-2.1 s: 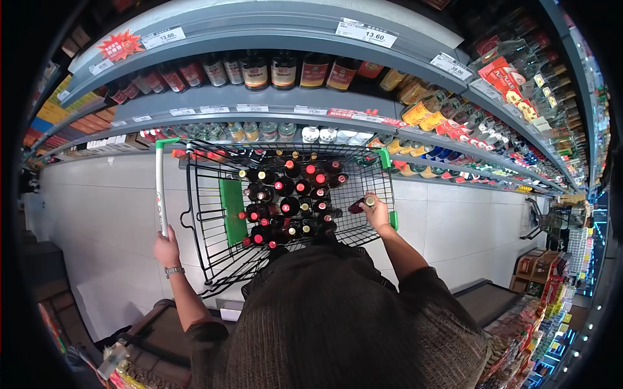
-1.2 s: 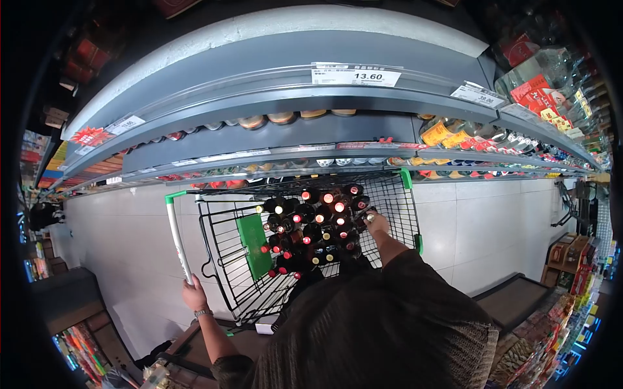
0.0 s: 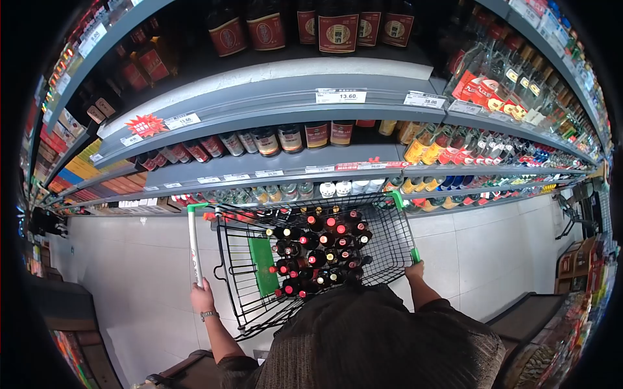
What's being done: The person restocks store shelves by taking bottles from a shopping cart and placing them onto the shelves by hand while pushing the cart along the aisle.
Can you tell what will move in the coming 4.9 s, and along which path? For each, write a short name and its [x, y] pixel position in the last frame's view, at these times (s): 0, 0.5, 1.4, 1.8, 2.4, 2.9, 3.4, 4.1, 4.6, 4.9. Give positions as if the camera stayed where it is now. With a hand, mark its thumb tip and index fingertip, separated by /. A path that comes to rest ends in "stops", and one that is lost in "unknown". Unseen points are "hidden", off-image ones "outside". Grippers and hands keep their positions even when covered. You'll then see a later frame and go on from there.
right hand: [408, 267]/[418, 260] [397, 271]/[399, 272] [379, 286]/[395, 269] [380, 285]/[398, 270] [380, 287]/[396, 270] [380, 286]/[395, 270] [380, 287]/[395, 270] [381, 284]/[396, 270] [385, 271]/[392, 265] [366, 242]/[366, 234]

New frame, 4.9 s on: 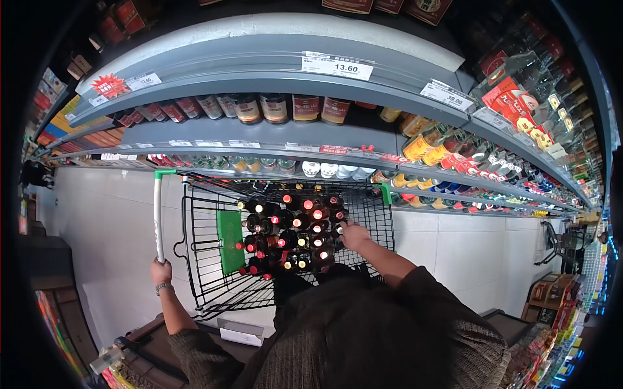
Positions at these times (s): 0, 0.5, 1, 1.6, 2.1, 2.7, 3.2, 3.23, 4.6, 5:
rounded amber liquor bottle with pale gold cap: [337, 230] [336, 231] [340, 230] [358, 246] [333, 258] [327, 266] [528, 133] [532, 114] [463, 57] [463, 57]
left hand: [166, 261]/[161, 260] [165, 261]/[162, 261] [165, 262]/[161, 261] [171, 261]/[150, 255] [325, 277]/[325, 247] [334, 288]/[324, 268] [291, 279]/[287, 271] [287, 279]/[283, 272] [275, 285]/[272, 283] [275, 284]/[272, 283]
right hand: [341, 237]/[343, 227] [340, 233]/[339, 229] [344, 243]/[343, 243] [368, 252]/[366, 251] [364, 275]/[362, 271] [331, 258]/[336, 252] [608, 180]/[594, 150] [605, 147]/[593, 130] [485, 12]/[492, 36] [486, 15]/[495, 28]

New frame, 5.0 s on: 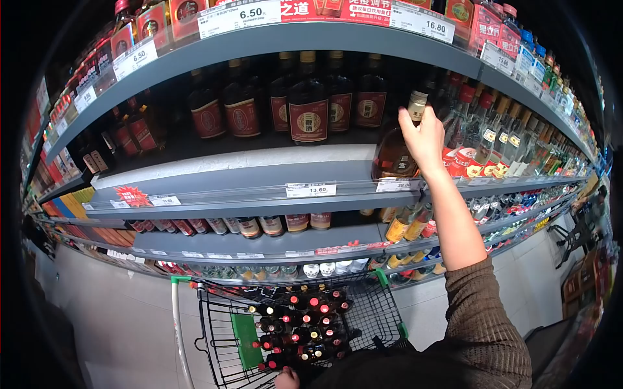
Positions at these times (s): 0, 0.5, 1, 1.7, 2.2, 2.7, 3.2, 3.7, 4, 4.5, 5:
dark flat liquor bottle with red and gold label: [342, 306] [342, 306] [342, 306] [342, 305] [341, 305] [351, 313] [349, 328] [339, 339] [337, 337] [350, 300] [348, 138]
left hand: [296, 371]/[293, 370] [293, 371]/[291, 371] [292, 370]/[290, 370] [292, 368]/[289, 368] [292, 369]/[291, 370] [291, 369]/[290, 370] [323, 358]/[311, 338] [337, 354]/[330, 340] [324, 344]/[327, 339] [307, 345]/[312, 340] [288, 369]/[286, 367]
right hand: [402, 109]/[414, 114] [382, 179]/[402, 152] [346, 302]/[336, 296] [348, 311]/[344, 300] [343, 309]/[340, 308] [352, 317]/[355, 316] [359, 330]/[361, 330] [341, 307]/[341, 307] [329, 308]/[327, 306] [365, 275]/[350, 271] [366, 86]/[363, 85]

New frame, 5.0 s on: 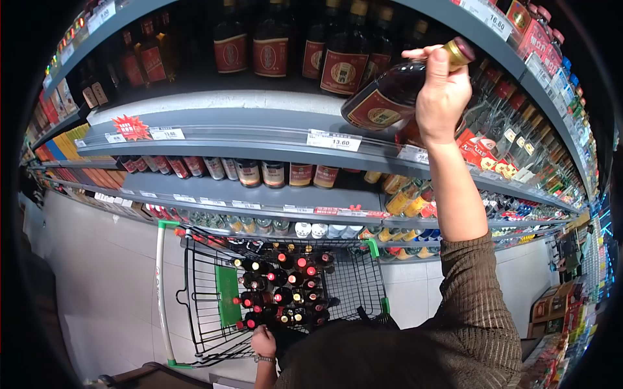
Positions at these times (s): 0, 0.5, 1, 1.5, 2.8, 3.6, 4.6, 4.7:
wire shopping cart with green trim: [277, 290] [279, 289] [277, 288] [278, 291] [278, 288] [269, 284] [253, 293] [253, 293]
dark flat liquor bottle with red and gold label: [391, 95] [387, 106] [384, 110] [385, 110] [391, 105] stops
dark flat liquor bottle with red and gold label: [323, 259] [323, 259] [323, 259] [323, 259] [322, 258] [328, 266] [306, 297] [295, 305]
left hand: [267, 331]/[265, 329] [272, 334]/[270, 329] [271, 334]/[270, 329] [271, 334]/[271, 329] [273, 333]/[272, 328] [268, 332]/[268, 328] [285, 326]/[276, 301] [288, 329]/[280, 299]
right hand: [436, 49]/[428, 48] [399, 52]/[407, 70] [393, 55]/[407, 78] [395, 61]/[412, 71] [319, 264]/[320, 253] [337, 274]/[340, 272] [332, 284]/[329, 281] [319, 286]/[314, 284]

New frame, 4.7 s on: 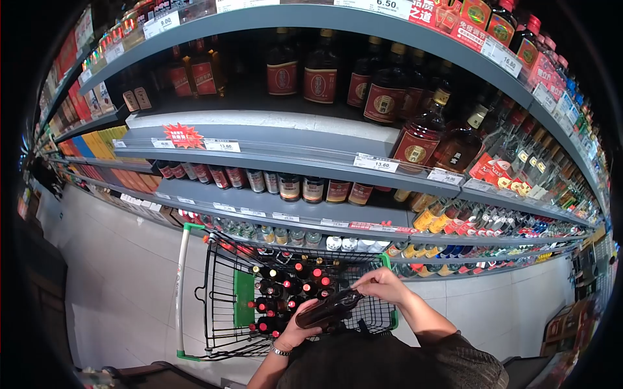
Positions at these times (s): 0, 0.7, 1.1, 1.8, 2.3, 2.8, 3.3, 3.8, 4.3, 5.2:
dark flat liquor bottle with red and gold label: [329, 308] [305, 295] [345, 156] [377, 125] [380, 126] [380, 137] stops
left hand: [322, 330]/[316, 302] [308, 335]/[306, 314] [252, 344]/[245, 337] [256, 347]/[254, 346] stops
right hand: [358, 288]/[353, 286] [313, 252]/[305, 255] [375, 81]/[368, 86] [382, 77]/[395, 91] [379, 82]/[395, 97] [430, 81]/[447, 77] [434, 93]/[442, 95] [431, 97]/[443, 97] [352, 245]/[350, 236] [344, 346]/[356, 331]

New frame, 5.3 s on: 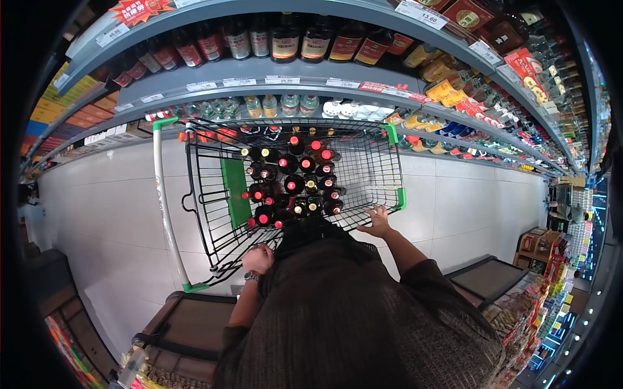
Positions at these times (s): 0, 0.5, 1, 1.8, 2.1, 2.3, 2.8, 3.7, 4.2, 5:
wire shopping cart with green trim: [287, 185] [290, 185] [285, 182] [267, 185] [262, 182] [258, 178] [254, 177] [251, 173] [251, 175] [248, 179]
dark liquor bottle with red oval-emblem label: [333, 208] [333, 208] [333, 208] [333, 208] [333, 208] [333, 208] [298, 207] [300, 206] [312, 179] outside
left hand: [268, 248]/[264, 250] [270, 251]/[266, 252] [263, 252]/[261, 250] [240, 253]/[239, 248] [236, 251]/[234, 245] [232, 248]/[231, 241] [227, 245]/[226, 240] stops
right hand: [357, 230]/[366, 211] [357, 229]/[365, 214] [356, 229]/[358, 217] [339, 232]/[343, 223] [337, 230]/[339, 220] [322, 211]/[324, 197] [301, 216]/[300, 209] [302, 214]/[303, 212] [329, 188]/[330, 186] unknown

